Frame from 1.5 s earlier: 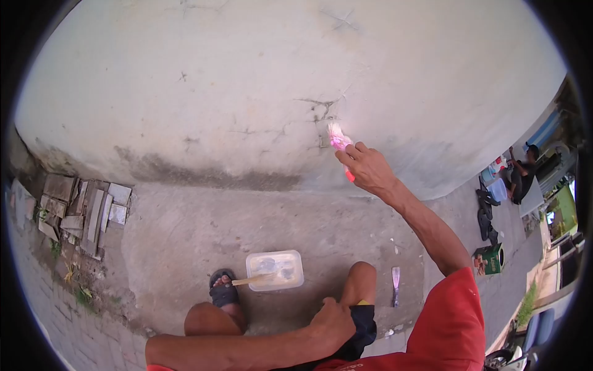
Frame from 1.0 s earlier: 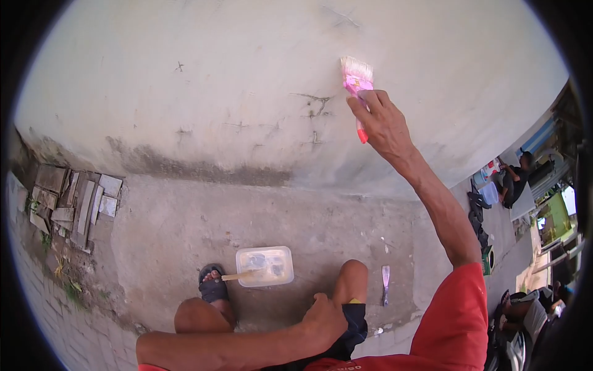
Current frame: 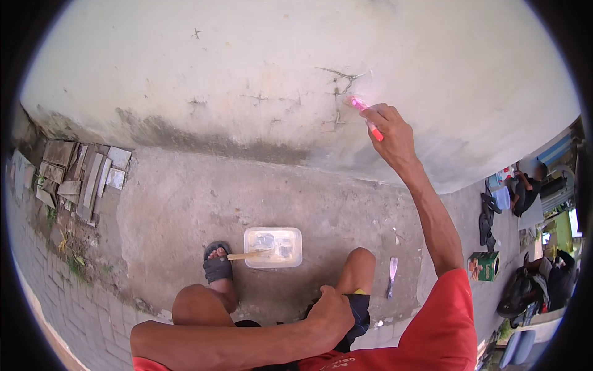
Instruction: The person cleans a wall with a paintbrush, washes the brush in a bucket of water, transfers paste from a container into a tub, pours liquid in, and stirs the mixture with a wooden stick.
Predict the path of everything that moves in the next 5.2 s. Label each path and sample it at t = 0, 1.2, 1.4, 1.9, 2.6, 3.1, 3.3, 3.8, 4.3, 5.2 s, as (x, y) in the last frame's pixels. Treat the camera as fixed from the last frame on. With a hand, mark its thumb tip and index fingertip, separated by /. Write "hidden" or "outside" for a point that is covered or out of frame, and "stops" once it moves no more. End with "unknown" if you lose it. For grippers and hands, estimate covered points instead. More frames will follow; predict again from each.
pink paintbrush with pale bristles: (362, 109) (376, 124) (449, 38) (396, 92) (339, 168) (390, 137) (354, 174) (424, 118) (302, 245) (291, 258)
right hand: (374, 126)/(364, 115) (385, 140)/(377, 134) (460, 49)/(455, 40) (407, 105)/(400, 98) (347, 182)/(340, 175) (392, 161)/(386, 154) (356, 190)/(353, 186) (422, 144)/(419, 136) (311, 245)/(306, 237) (297, 260)/(291, 254)

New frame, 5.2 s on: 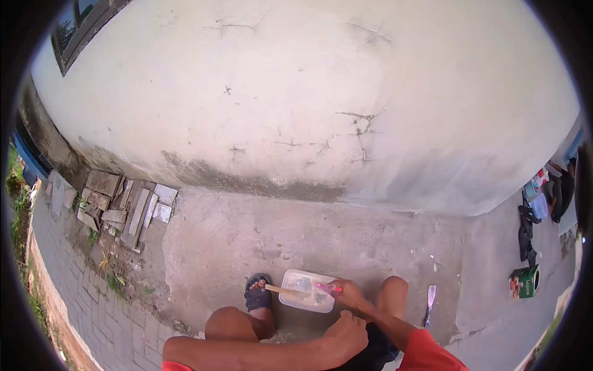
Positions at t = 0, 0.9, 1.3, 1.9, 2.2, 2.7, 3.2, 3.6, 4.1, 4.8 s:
pink paintbrush with pale bristles: (326, 288) (375, 131) (358, 172) (371, 149) (357, 199) (375, 162) (362, 183) (394, 65) (394, 23) (409, 45)
right hand: (332, 290)/(327, 285) (385, 146)/(380, 135) (366, 189)/(357, 184) (377, 175)/(370, 169) (353, 215)/(352, 210) (371, 181)/(371, 176) (369, 198)/(361, 193) (407, 94)/(396, 90) (411, 31)/(405, 28) (415, 63)/(407, 57)

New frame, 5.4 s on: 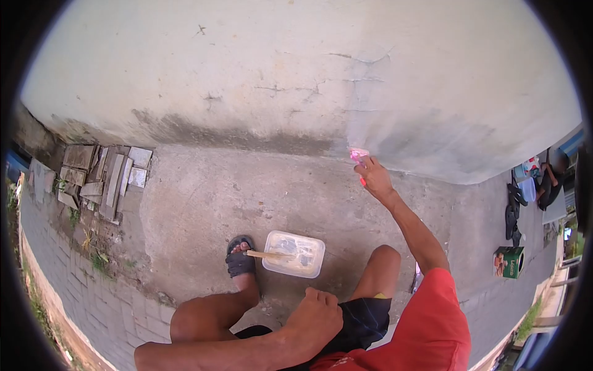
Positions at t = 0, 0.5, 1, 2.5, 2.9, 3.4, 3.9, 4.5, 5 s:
pink paintbrush with pale bristles: (359, 159) (374, 149) (443, 44) (530, 327) hidden hidden hidden hidden hidden
clear rectangular plastic tub: (294, 254) (294, 254) (294, 254) (353, 360) hidden hidden hidden hidden hidden
wooden stirring stick: (269, 255) (269, 255) (269, 255) (263, 354) hidden hidden hidden hidden hidden
left hand: (319, 323)/(323, 310) (310, 318)/(312, 305) (280, 274)/(281, 278) outside/(273, 369) unknown
right hand: (362, 178)/(359, 173) (376, 172)/(373, 168) (443, 79)/(437, 71) unknown

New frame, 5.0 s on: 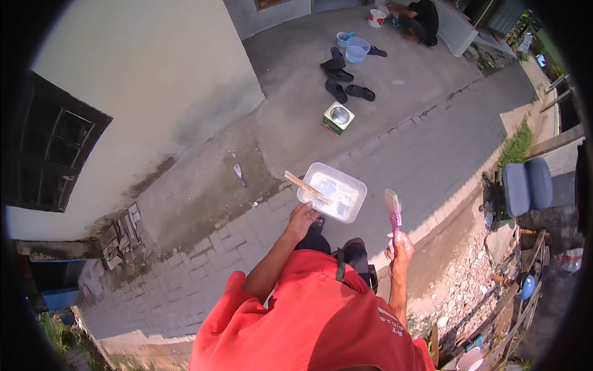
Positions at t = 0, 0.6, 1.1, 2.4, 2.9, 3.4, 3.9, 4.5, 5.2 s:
pink paintbrush with pale bristles: (395, 215) (470, 152) (450, 98) (425, 21) outside outside (367, 2) (355, 20) (354, 27)
clear rectangular plastic tub: (332, 192) (427, 145) (424, 104) (409, 35) (388, 9) (376, 3) (350, 16) (344, 24) (344, 24)
wooden stirring stick: (307, 187) (412, 136) (410, 99) (402, 34) (381, 8) (371, 4) (347, 18) (341, 26) (341, 26)
left hand: (308, 203)/(310, 201) (419, 149)/(416, 150) (419, 107)/(415, 109) (413, 36)/(410, 38) (389, 7)/(386, 11) (377, 2)/(375, 6) (352, 16)/(350, 18) (356, 22)/(354, 26) (362, 23)/(362, 23)
right hand: (397, 237)/(389, 238) (485, 159)/(480, 161) (465, 101)/(462, 105) (435, 18)/(435, 21) outside outside outside/(372, 1) (361, 18)/(358, 19) (363, 25)/(362, 27)

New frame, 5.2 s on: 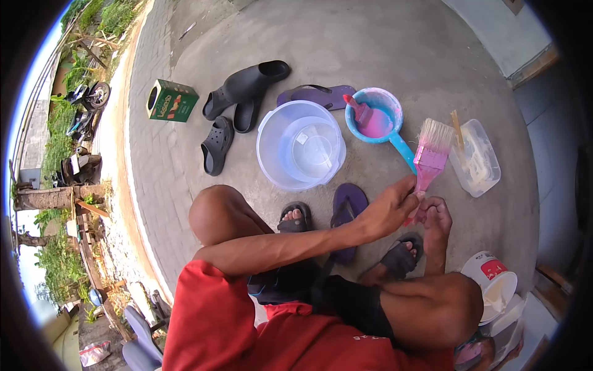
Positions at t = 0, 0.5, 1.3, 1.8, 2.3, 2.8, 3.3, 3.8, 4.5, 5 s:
pink paintbrush with pale bristles: (429, 165) (431, 190) (286, 139) (307, 163) stops
white paint bucket with red label: (488, 285) (488, 285) (488, 285) (488, 285) (488, 285) (488, 285) (487, 289) (482, 281) (471, 243) (478, 244)
plastic bag of cream paste: (495, 299) (495, 299) (495, 299) (495, 299) (495, 299) (495, 299) (495, 299) (489, 286) (473, 237) (481, 242)
left hand: (421, 194)/(423, 196) (413, 215)/(419, 217) (253, 157)/(263, 137) (276, 138)/(289, 122) (394, 267)/(400, 259) (459, 245)/(463, 241) (492, 287)/(495, 271) (478, 274)/(481, 259) (452, 243)/(447, 234) (471, 242)/(479, 238)
right hand: (430, 208)/(425, 203) (431, 214)/(426, 210) (430, 218)/(425, 215) (430, 233)/(425, 231) (434, 294)/(428, 289) (434, 319)/(428, 308) (477, 314)/(474, 313) (467, 304)/(471, 305) (462, 271)/(475, 269) (473, 278)/(490, 278)

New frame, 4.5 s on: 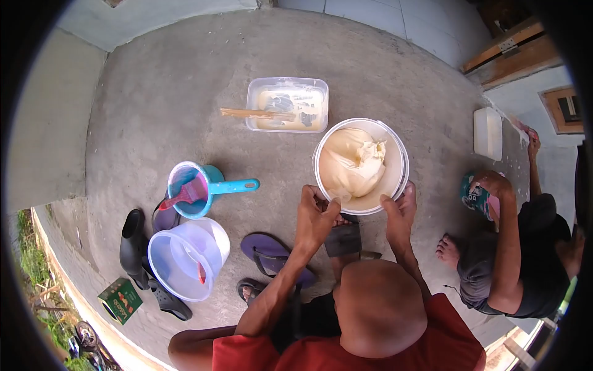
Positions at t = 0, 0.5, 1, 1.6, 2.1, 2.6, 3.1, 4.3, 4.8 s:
white paint bucket with red label: (361, 167) (361, 166) (360, 166) (355, 171) (353, 179) (354, 182) (355, 167) (352, 176) (361, 174)
plastic bag of cream paste: (354, 164) (359, 164) (358, 169) (355, 170) (352, 173) (347, 170) (355, 164) (315, 147) (318, 132)
left hand: (338, 197)/(325, 197) (351, 175)/(352, 165) (338, 176)/(339, 171) (320, 170)/(309, 147) (302, 164)/(317, 154) (311, 165)/(318, 158) (351, 186)/(320, 144) (335, 171)/(350, 168) (341, 176)/(357, 175)
right hand: (384, 195)/(397, 175) (399, 189)/(415, 168) (379, 180)/(381, 169) (377, 178)/(382, 172) (374, 186)/(380, 179) (371, 183)/(381, 175) (376, 175)/(383, 168) (324, 121)/(327, 114) (317, 107)/(322, 104)

